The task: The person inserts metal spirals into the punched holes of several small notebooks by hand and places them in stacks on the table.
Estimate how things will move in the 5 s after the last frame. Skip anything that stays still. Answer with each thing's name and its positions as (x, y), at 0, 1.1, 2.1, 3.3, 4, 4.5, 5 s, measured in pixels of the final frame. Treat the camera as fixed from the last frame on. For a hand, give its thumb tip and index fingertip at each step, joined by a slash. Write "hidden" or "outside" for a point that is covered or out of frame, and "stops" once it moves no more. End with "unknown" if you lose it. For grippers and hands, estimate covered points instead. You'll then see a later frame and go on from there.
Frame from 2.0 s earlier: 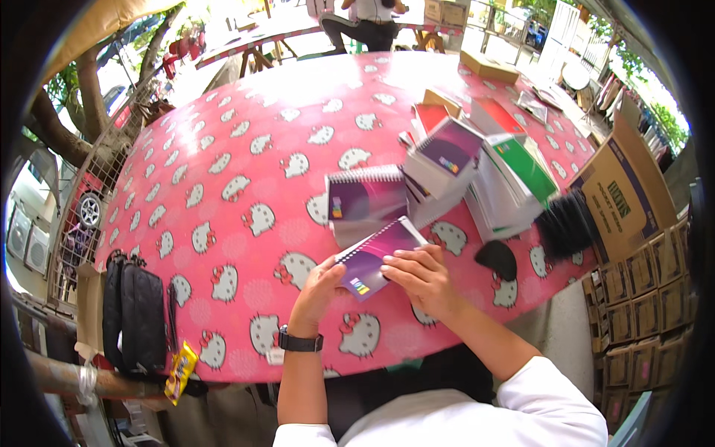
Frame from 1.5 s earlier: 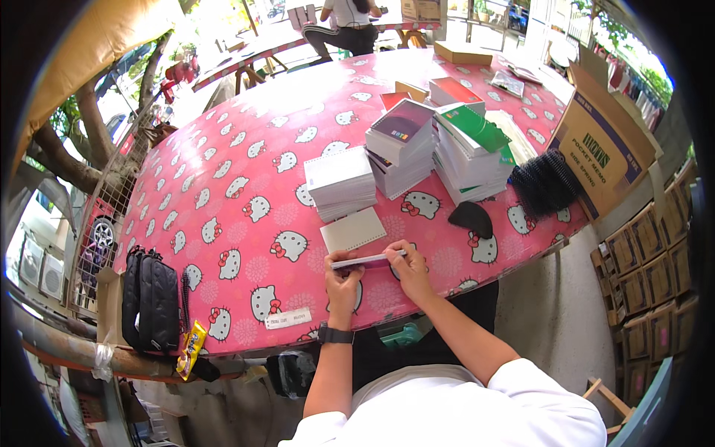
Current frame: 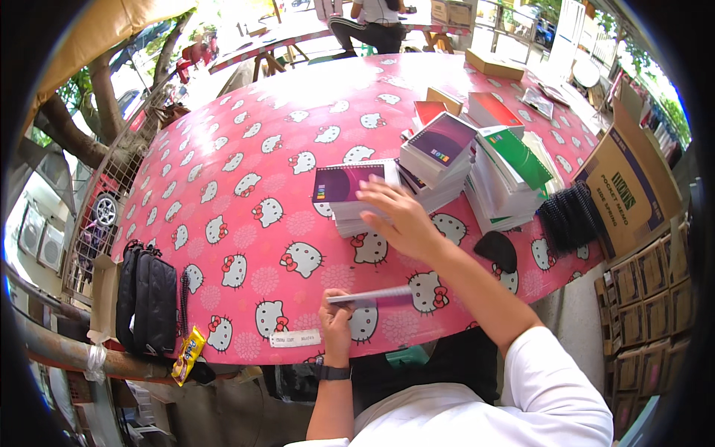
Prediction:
small purple notebook: (369, 297) (387, 284) (400, 293) (407, 291) (405, 294) stops
black rubber pad: (496, 250) (496, 250) (496, 250) (496, 250) (496, 250) (478, 269) (457, 280)
black metal spiral: hidden hidden (528, 257) (462, 287) (459, 291) (467, 304) (466, 309)
left hand: (350, 307)/(345, 299) (389, 283)/(396, 271) (400, 294)/(413, 282) (424, 293)/(419, 285) (437, 300)/(435, 288) (439, 306)/(435, 300) (436, 308)/(437, 298)
right hand: (366, 213)/(361, 194) (554, 244)/(560, 222) (526, 250)/(526, 232) (449, 295)/(443, 281) (445, 301)/(443, 286) (481, 281)/(488, 261) (464, 305)/(459, 261)

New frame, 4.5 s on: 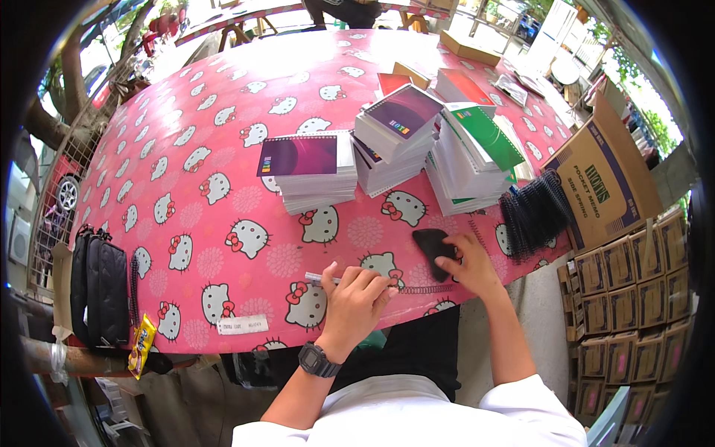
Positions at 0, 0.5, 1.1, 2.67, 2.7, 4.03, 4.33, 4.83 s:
small purple notebook: (351, 283) (345, 284) (343, 299) (347, 306) (342, 305) (345, 304) (349, 309) (340, 328)
black rubber pad: (436, 251) (412, 263) (422, 261) (364, 284) (363, 297) (386, 241) stops
black metal spiral: (422, 289) (419, 298) (405, 302) (360, 317) (349, 318) (346, 279) (347, 293) (354, 324)
left hand: (391, 291)/(387, 284) (388, 293)/(389, 283) (360, 296)/(353, 286) (362, 307)/(332, 289) (362, 306)/(332, 288) (351, 287)/(343, 279) (356, 293)/(348, 284) (358, 308)/(359, 299)
right hand: (438, 264)/(446, 243) (420, 289)/(414, 242) (423, 290)/(414, 254) (384, 295)/(365, 283) (392, 304)/(363, 290) (364, 278)/(359, 251) (364, 289)/(363, 270) (356, 316)/(367, 297)

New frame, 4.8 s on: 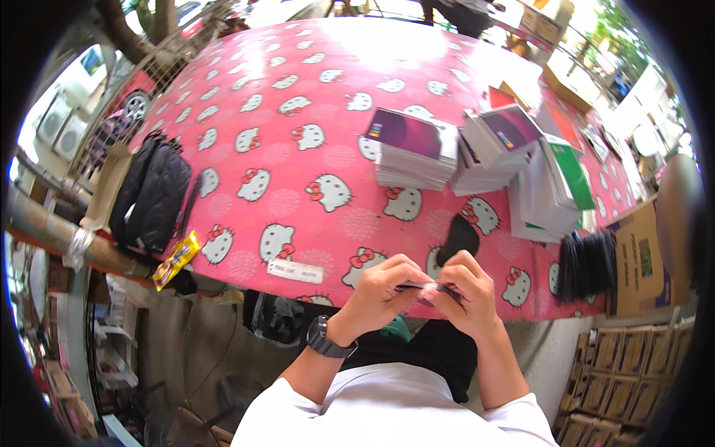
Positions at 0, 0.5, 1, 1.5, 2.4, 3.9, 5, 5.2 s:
small purple notebook: (425, 292) (407, 287) (401, 283) (404, 284) (274, 201) (280, 199) stops
small purple notebook: (404, 133) (404, 133) (404, 133) (404, 133) (404, 133) (431, 235) (407, 271) (412, 273)
black rubber pad: (459, 239) (459, 239) (459, 239) (459, 239) (490, 221) (504, 222) stops
black metal spiral: (445, 289) (422, 278) (415, 275) (418, 271) (258, 197) (265, 196) stops
left hand: (421, 288)/(426, 279) (411, 281)/(408, 270) (395, 282)/(391, 272) (402, 269)/(393, 267) (324, 192)/(319, 176) (429, 289)/(440, 271) (422, 281)/(439, 273) (428, 281)/(441, 275)
right hand: (420, 293)/(436, 280) (411, 278)/(415, 268) (397, 285)/(405, 268) (399, 275)/(407, 260) (469, 237)/(483, 217) (452, 253)/(459, 228) (493, 268)/(498, 253) (524, 270)/(532, 258)

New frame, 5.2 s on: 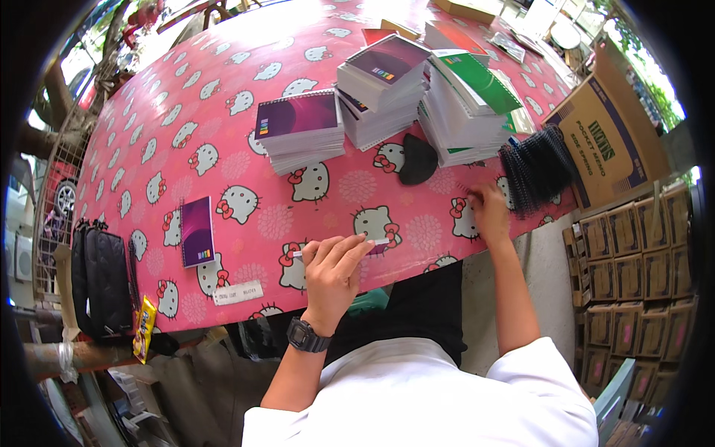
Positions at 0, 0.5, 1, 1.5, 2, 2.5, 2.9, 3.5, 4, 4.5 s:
small purple notebook: (341, 249) (342, 249) (341, 250) (342, 247) (334, 266) (340, 265) (336, 260) (334, 262) stops
black rubber pad: (417, 160) (417, 160) (417, 160) (406, 164) (402, 174) (403, 264) (393, 243) (400, 208) stops
black metal spiral: (475, 201) (415, 233) (403, 244) (407, 233) (390, 270) (384, 277) (391, 269) (392, 259) (393, 263) (390, 265)
left hand: (360, 251)/(369, 240) (364, 251)/(370, 243) (367, 253)/(370, 245) (387, 255)/(386, 241) (389, 255)/(388, 245) (366, 270)/(356, 262) (367, 268)/(357, 259) (374, 263)/(372, 252) (373, 268)/(372, 259) (372, 270)/(369, 262)
right hand: (468, 196)/(471, 181) (411, 240)/(401, 231) (410, 245)/(398, 238) (404, 184)/(407, 153) (403, 189)/(401, 162) (419, 261)/(392, 250) (417, 252)/(389, 240) (403, 265)/(398, 254) (398, 267)/(396, 257) (392, 267)/(391, 256)

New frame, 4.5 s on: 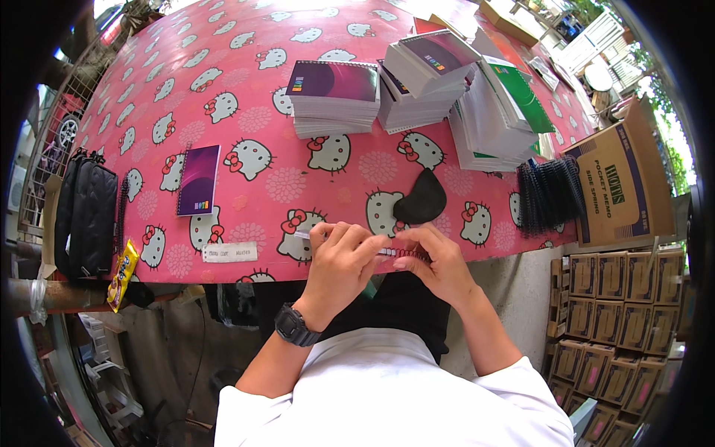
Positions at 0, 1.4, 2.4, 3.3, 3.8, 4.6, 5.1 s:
small purple notebook: (346, 245) (347, 246) (347, 245) (360, 239) (361, 236) (349, 255) (347, 253)
black rubber pad: (421, 199) (403, 249) (349, 233) (354, 200) stops
black metal spiral: (411, 254) (385, 261) (363, 254) (358, 212) (383, 223) (369, 244) (368, 245)
left hand: (379, 255)/(379, 247) (363, 256)/(361, 229) (352, 251)/(324, 230) (356, 222)/(344, 206) (368, 227)/(361, 214) (352, 247)/(339, 236) (355, 244)/(338, 221)
right hand: (400, 257)/(401, 246) (411, 243)/(390, 235) (371, 230)/(364, 214) (371, 232)/(369, 203) (364, 226)/(371, 205) (353, 249)/(359, 231) (362, 243)/(361, 230)

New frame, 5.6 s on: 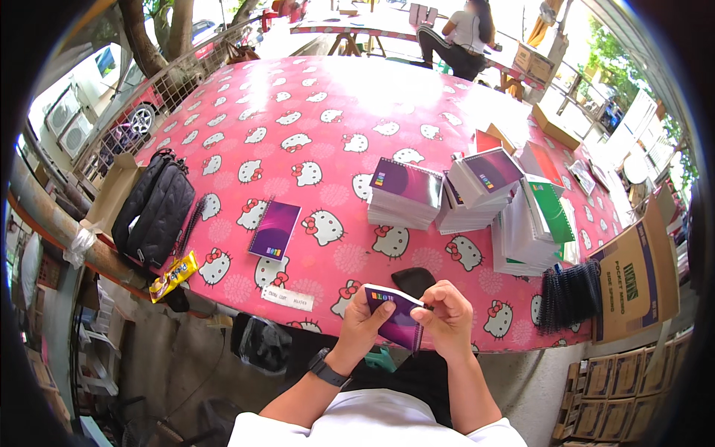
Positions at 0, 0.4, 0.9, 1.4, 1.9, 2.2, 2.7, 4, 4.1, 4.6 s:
small purple notebook: (395, 316) (324, 261) (279, 225) (282, 219) (288, 216) (288, 216) (288, 216) (288, 216) (288, 216) hidden
black rubber pad: (414, 280) (414, 280) (465, 268) (465, 268) (465, 269) (466, 270) (467, 270) (465, 269) (462, 268) (465, 274)
black metal spiral: (419, 332) (350, 265) (264, 217) (265, 213) (265, 218) (265, 218) (265, 218) hidden hidden hidden
left hand: (390, 302)/(389, 293) (323, 233)/(314, 222) (298, 245)/(281, 217) (302, 226)/(277, 201) (408, 203)/(418, 186) (409, 205)/(416, 188) (406, 201)/(416, 187) (420, 191)/(445, 204) (420, 193)/(444, 202) (412, 191)/(440, 202)
right hand: (411, 310)/(421, 301) (393, 311)/(413, 266) (464, 270)/(482, 250) (465, 271)/(478, 254) (471, 273)/(479, 260) (469, 274)/(477, 261) (467, 276)/(475, 263) (470, 277)/(481, 268) (470, 276)/(479, 267) (465, 274)/(475, 264)

